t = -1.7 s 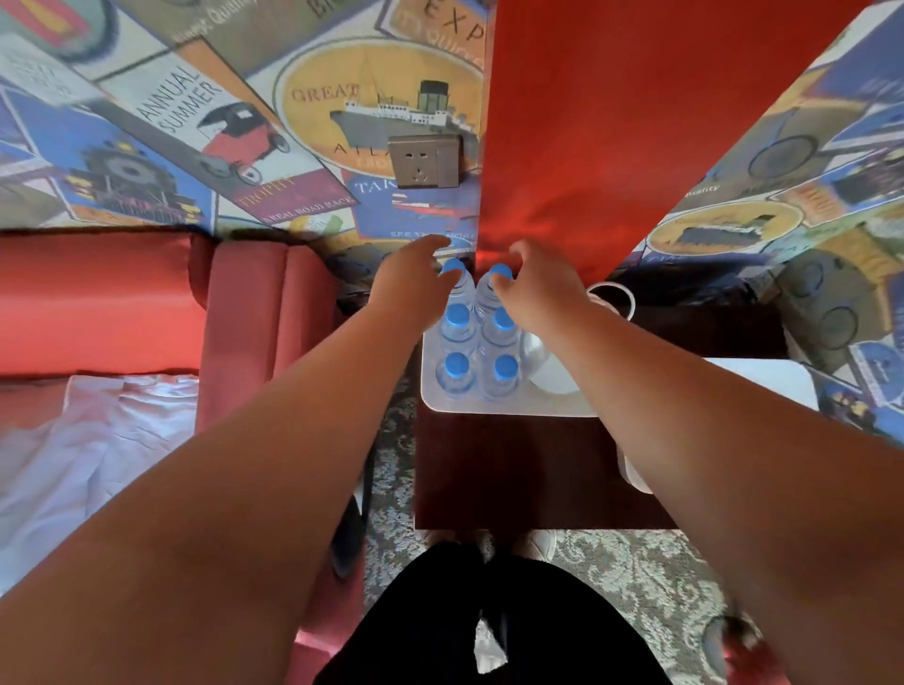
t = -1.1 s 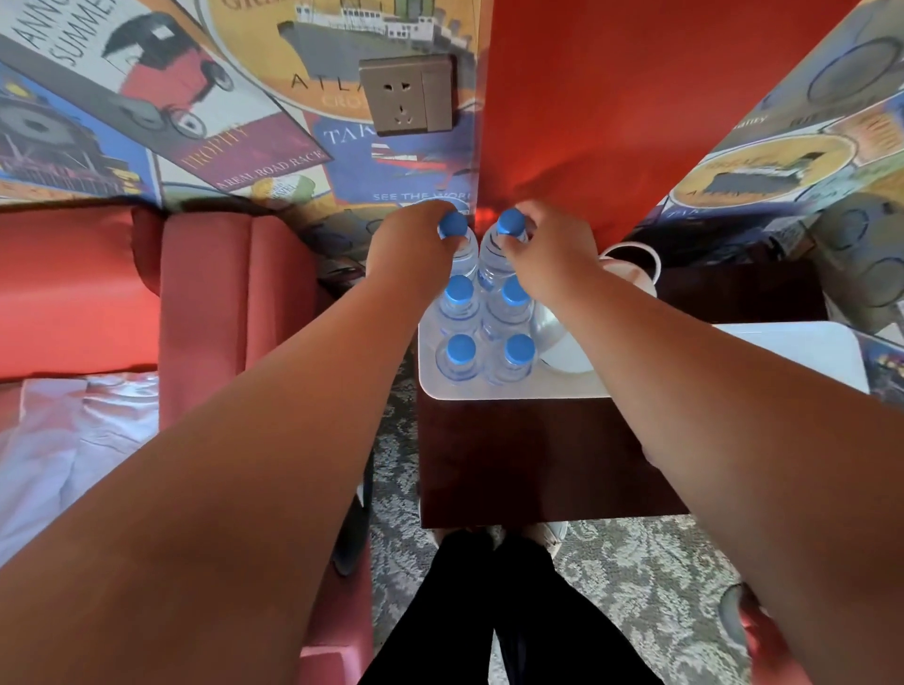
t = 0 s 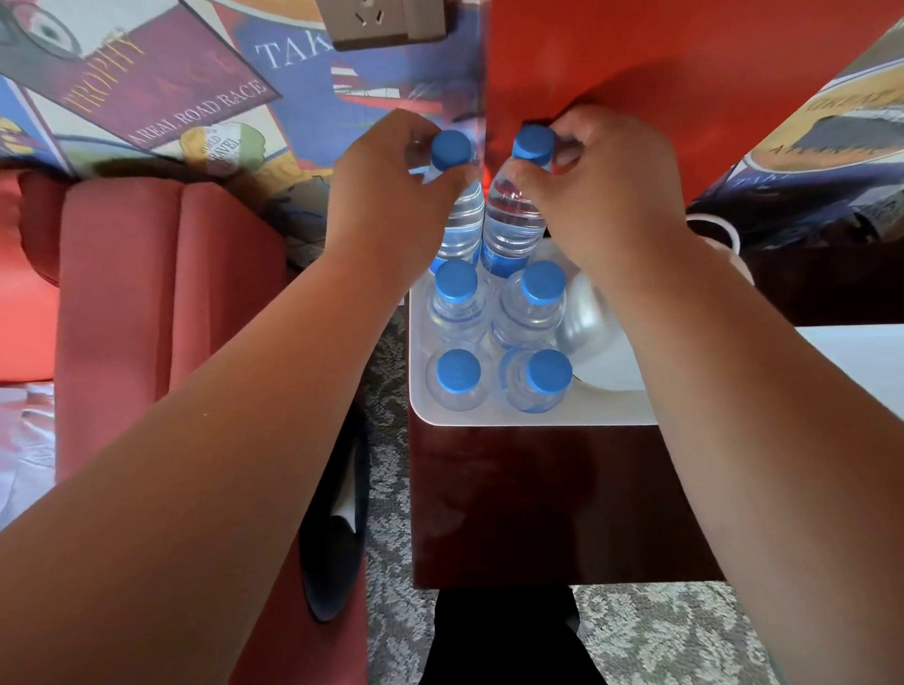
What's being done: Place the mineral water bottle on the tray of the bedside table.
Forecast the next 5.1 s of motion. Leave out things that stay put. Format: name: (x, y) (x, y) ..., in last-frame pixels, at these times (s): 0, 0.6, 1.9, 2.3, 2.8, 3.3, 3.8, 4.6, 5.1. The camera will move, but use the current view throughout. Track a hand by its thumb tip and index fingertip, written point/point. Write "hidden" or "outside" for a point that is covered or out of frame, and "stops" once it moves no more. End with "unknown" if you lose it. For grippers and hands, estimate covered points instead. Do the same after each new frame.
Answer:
water bottle with blue cap: (514, 212) (516, 207) (520, 212) (526, 215) (528, 226) (524, 218) stops
water bottle with blue cap: (458, 299) (458, 299) (458, 299) (458, 299) (458, 299) (461, 303) (481, 306) (470, 303) (470, 303)
left hand: (470, 163)/(444, 146) (473, 151)/(436, 140) (488, 181)/(449, 158) (494, 185)/(453, 168) (496, 220)/(454, 187) (446, 296)/(473, 259) (502, 271)/(461, 239) (502, 270)/(454, 241) (487, 270)/(465, 242)
right hand: (507, 156)/(541, 153) (507, 147)/(557, 154) (519, 162)/(533, 140) (526, 171)/(546, 146) (531, 211)/(552, 179) (497, 288)/(546, 258) (547, 267)/(531, 244) (543, 265)/(511, 226) (529, 277)/(556, 249)

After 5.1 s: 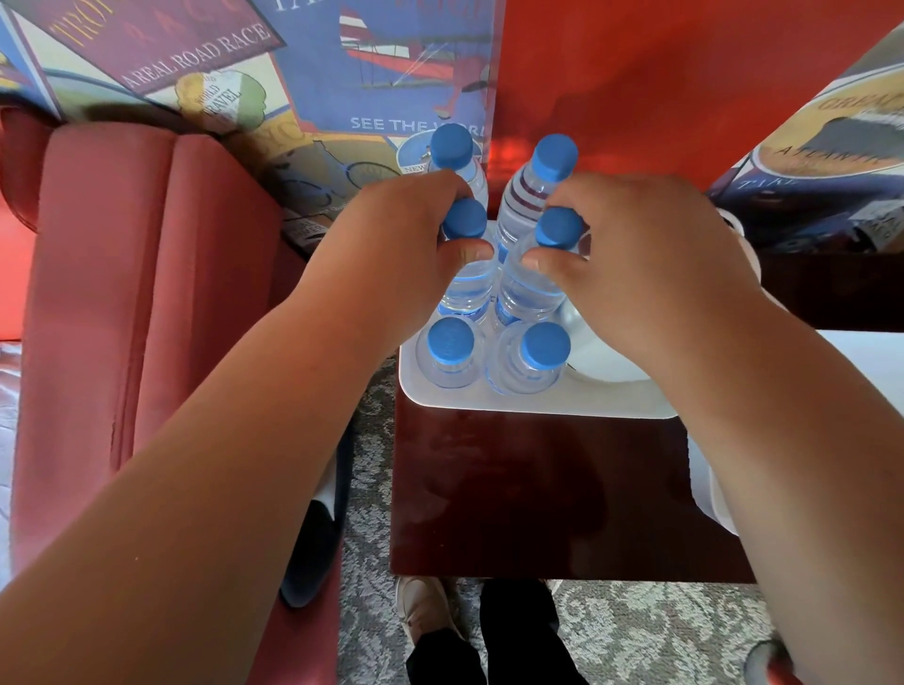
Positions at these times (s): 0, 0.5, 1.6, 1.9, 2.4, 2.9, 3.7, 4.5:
water bottle with blue cap: (451, 352) (451, 352) (451, 352) (451, 352) (451, 353) (458, 354) (464, 368) (454, 375)
left hand: (489, 234)/(467, 205) (486, 246)/(462, 214) (478, 252)/(463, 216) (478, 262)/(461, 207) (464, 375)/(456, 305) (464, 354)/(466, 313) (499, 367)/(472, 337) (485, 368)/(449, 351)
right hand: (531, 244)/(562, 217) (535, 239)/(551, 194) (558, 264)/(526, 218) (553, 268)/(530, 204) (516, 362)/(543, 324) (514, 364)/(558, 324) (542, 365)/(546, 334) (529, 381)/(549, 335)

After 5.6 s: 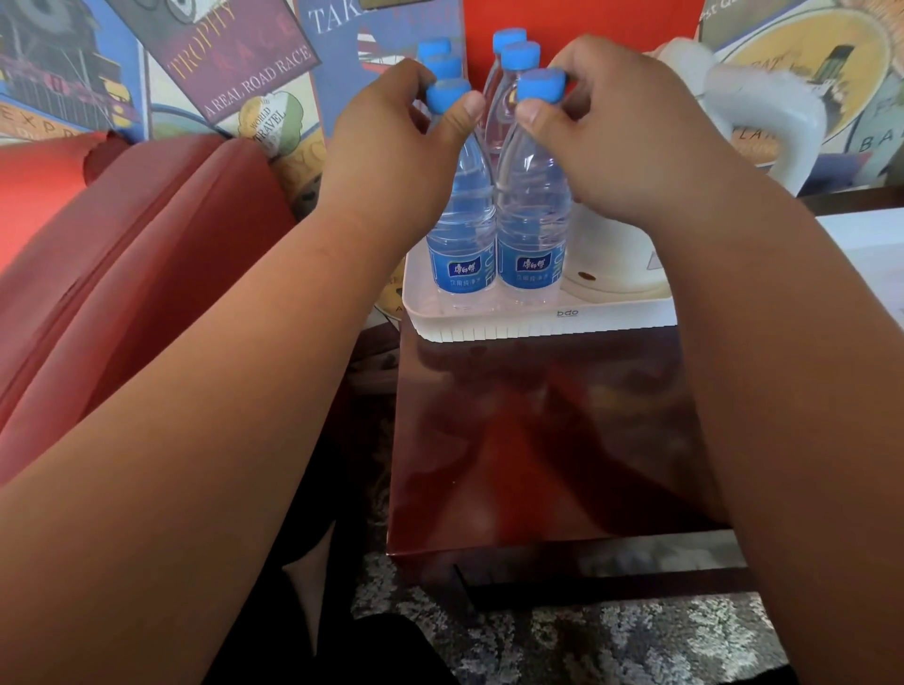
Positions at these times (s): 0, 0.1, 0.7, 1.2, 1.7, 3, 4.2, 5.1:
water bottle with blue cap: (432, 52) (432, 52) (432, 52) (432, 52) (432, 52) (432, 52) (432, 52) (452, 87)
water bottle with blue cap: (444, 71) (444, 71) (444, 71) (444, 71) (444, 71) (455, 73) (463, 122) (455, 122)
water bottle with blue cap: (507, 99) (507, 99) (507, 99) (507, 99) (507, 99) (517, 86) (524, 100) (524, 88)
left hand: (467, 87)/(438, 97) (464, 88)/(436, 96) (469, 84)/(438, 105) outside/(417, 41) outside (440, 41)/(431, 34) (414, 97)/(436, 87) (423, 70)/(428, 64)
right hand: (533, 95)/(548, 93) (532, 94)/(546, 91) (532, 103)/(561, 80) outside outside (534, 43)/(528, 35) (531, 64)/(534, 67) (538, 33)/(520, 35)

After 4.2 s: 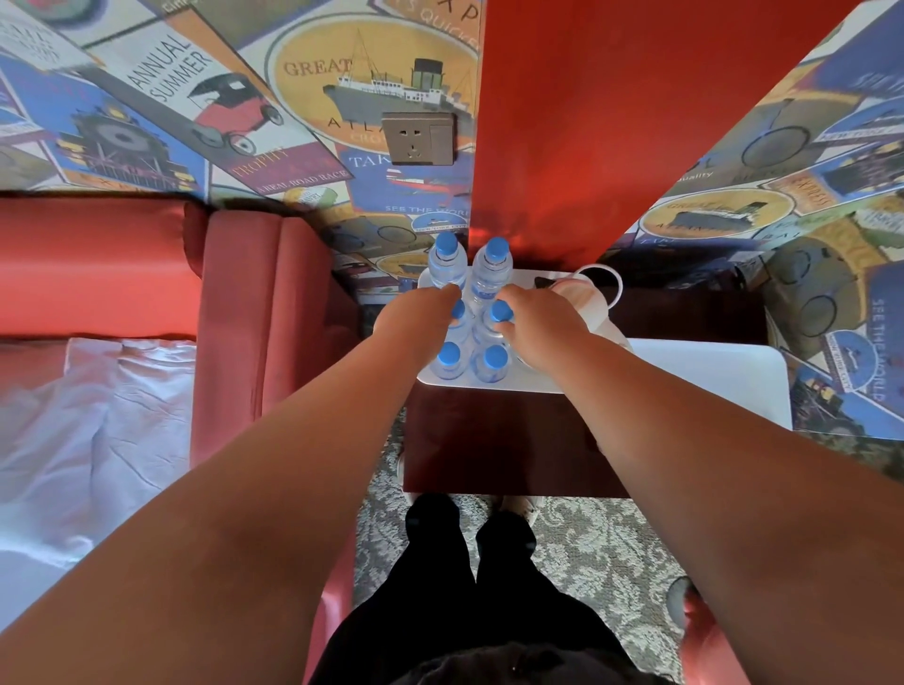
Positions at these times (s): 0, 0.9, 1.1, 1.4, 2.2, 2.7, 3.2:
water bottle with blue cap: (448, 264) (455, 269) (457, 272) (466, 270) stops
left hand: (431, 318)/(444, 300) (438, 259)/(441, 241) (448, 261)/(445, 245) (460, 255)/(456, 240) (453, 269)/(454, 251) (443, 270)/(444, 256) (463, 271)/(451, 253)
right hand: (499, 318)/(504, 298) (513, 268)/(505, 252) (521, 277)/(513, 260) (517, 266)/(515, 251) (513, 278)/(507, 262) (508, 278)/(503, 262) (513, 282)/(510, 254)

